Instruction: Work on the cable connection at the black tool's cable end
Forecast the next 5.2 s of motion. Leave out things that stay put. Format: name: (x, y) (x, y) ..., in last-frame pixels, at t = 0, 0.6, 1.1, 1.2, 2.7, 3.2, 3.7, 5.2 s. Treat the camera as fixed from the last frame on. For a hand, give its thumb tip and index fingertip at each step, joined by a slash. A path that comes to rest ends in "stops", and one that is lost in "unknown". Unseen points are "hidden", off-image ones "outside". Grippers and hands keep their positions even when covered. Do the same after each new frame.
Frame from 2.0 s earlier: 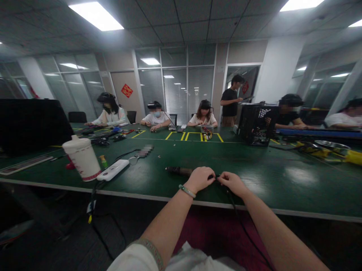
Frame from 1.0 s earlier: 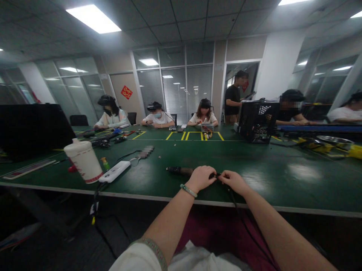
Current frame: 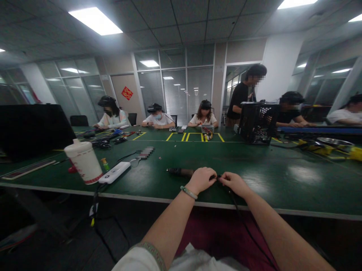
left hand: (216, 180)/(217, 178) (216, 180)/(217, 177) (215, 179)/(216, 178) (215, 179)/(216, 177) (214, 180)/(216, 178) (215, 180)/(216, 179) (219, 183)/(221, 171) (214, 178)/(214, 174)

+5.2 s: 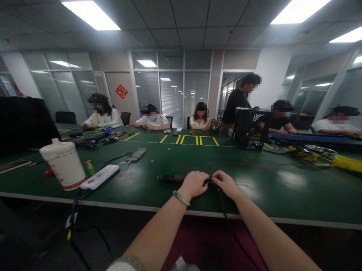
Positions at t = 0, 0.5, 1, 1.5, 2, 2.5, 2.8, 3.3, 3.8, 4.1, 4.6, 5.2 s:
black corded electric screwdriver: (183, 179) (183, 180) (183, 181) (184, 180) (185, 181) (184, 180) (184, 179) (183, 180) (183, 171) (181, 163) stops
left hand: (208, 184)/(208, 180) (208, 187)/(208, 183) (209, 187)/(208, 185) (210, 187)/(209, 186) (210, 187)/(210, 186) (210, 188)/(210, 185) (202, 185)/(203, 180) (193, 187)/(194, 172) (203, 174)/(205, 170) (198, 166)/(200, 162) (201, 161)/(200, 162) (136, 159)/(133, 155)
right hand: (212, 178)/(213, 178) (215, 187)/(215, 186) (215, 188)/(215, 187) (216, 189)/(215, 188) (215, 188)/(215, 188) (214, 188)/(214, 188) (214, 189)/(214, 189) (212, 188)/(212, 189) (208, 175)/(208, 176) (204, 167)/(204, 167) stops

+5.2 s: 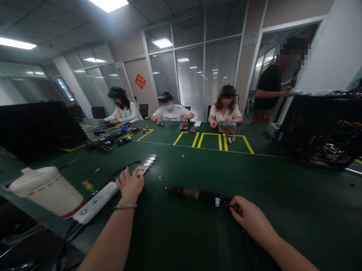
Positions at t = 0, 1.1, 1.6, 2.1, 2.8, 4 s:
left hand: (140, 176)/(138, 170) (228, 211)/(229, 202) (225, 205)/(228, 200) (228, 205)/(230, 203) (229, 205)/(231, 202) (225, 204)/(228, 200)

